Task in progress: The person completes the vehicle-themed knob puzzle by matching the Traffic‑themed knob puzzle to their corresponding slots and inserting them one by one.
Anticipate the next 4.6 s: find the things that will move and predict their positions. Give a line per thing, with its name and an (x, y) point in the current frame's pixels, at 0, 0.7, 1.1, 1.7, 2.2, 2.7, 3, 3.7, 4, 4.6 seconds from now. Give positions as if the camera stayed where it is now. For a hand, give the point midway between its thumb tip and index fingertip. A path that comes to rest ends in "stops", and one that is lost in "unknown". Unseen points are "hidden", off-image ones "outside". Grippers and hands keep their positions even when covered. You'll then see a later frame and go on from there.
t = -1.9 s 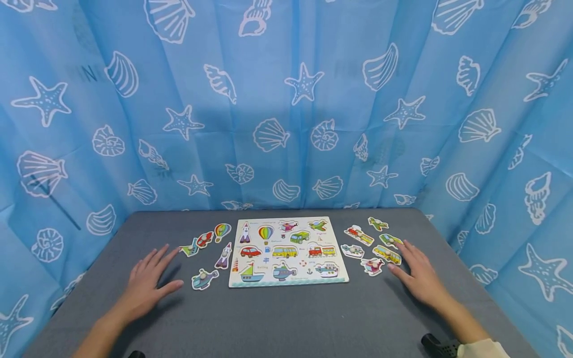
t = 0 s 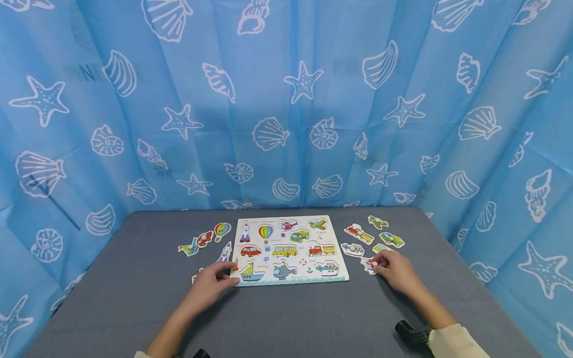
pink helicopter puzzle piece: (371, 265) (369, 266) (364, 262) (331, 237) (315, 228) (305, 226) (301, 225) (292, 225) stops
right hand: (379, 266) (379, 268) (372, 263) (341, 237) (322, 227) (311, 226) (304, 226) (296, 224) stops

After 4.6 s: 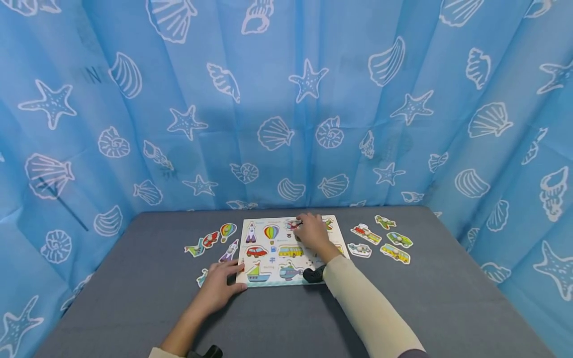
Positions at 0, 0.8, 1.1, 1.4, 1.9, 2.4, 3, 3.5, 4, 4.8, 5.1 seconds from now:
white ship puzzle piece: (359, 251) (359, 251) (359, 251) (359, 251) (359, 251) (359, 251) (357, 250) (353, 244) (344, 244) (333, 260) (331, 266)
right hand: (301, 224) (327, 226) (341, 230) (349, 235) (360, 247) (364, 250) (364, 250) (360, 244) (350, 244) (340, 258) (338, 265)

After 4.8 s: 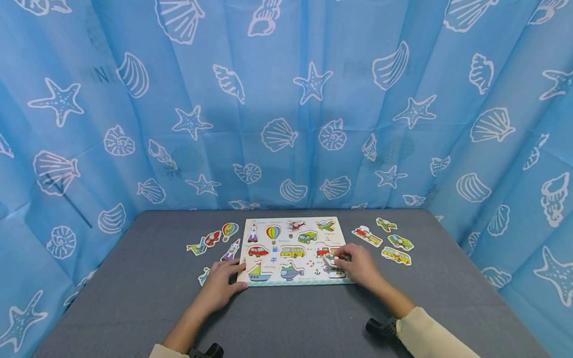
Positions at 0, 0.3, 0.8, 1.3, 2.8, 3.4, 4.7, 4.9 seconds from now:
right hand: (341, 260) (339, 266) (338, 272) (337, 272) (363, 229) (370, 231) (369, 236) (367, 238)

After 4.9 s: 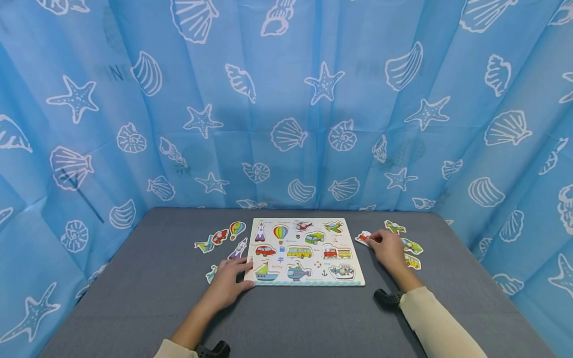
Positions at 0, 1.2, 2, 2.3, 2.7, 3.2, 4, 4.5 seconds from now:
red train puzzle piece: (367, 239) (351, 246) (337, 251) stops
right hand: (375, 240) (358, 245) (342, 249) (340, 251) (338, 252) (338, 252) (357, 252) (373, 253)

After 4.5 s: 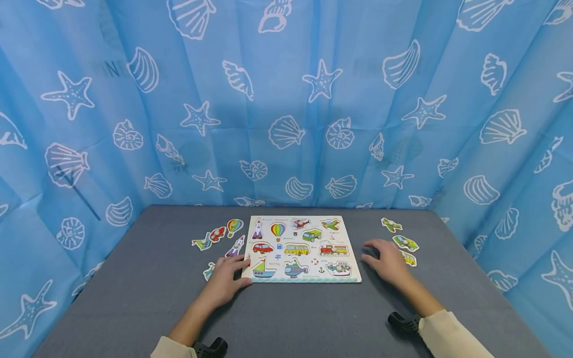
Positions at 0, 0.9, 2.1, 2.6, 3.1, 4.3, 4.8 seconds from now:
yellow bus puzzle piece: (408, 259) (408, 259) (396, 253) (382, 245) (367, 239) (337, 248) (327, 250)
right hand: (369, 251) (398, 254) (404, 253) (390, 245) (375, 238) (344, 247) (333, 250)

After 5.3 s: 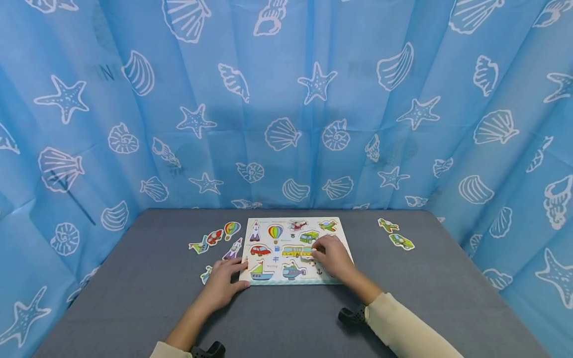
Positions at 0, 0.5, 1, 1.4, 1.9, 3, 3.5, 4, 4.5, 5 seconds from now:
yellow bus puzzle piece: (312, 252) (304, 250) (295, 250) stops
right hand: (318, 252) (307, 251) (301, 250) (298, 250) (297, 250) (341, 233) (366, 232) (385, 235) (399, 239) (408, 242)

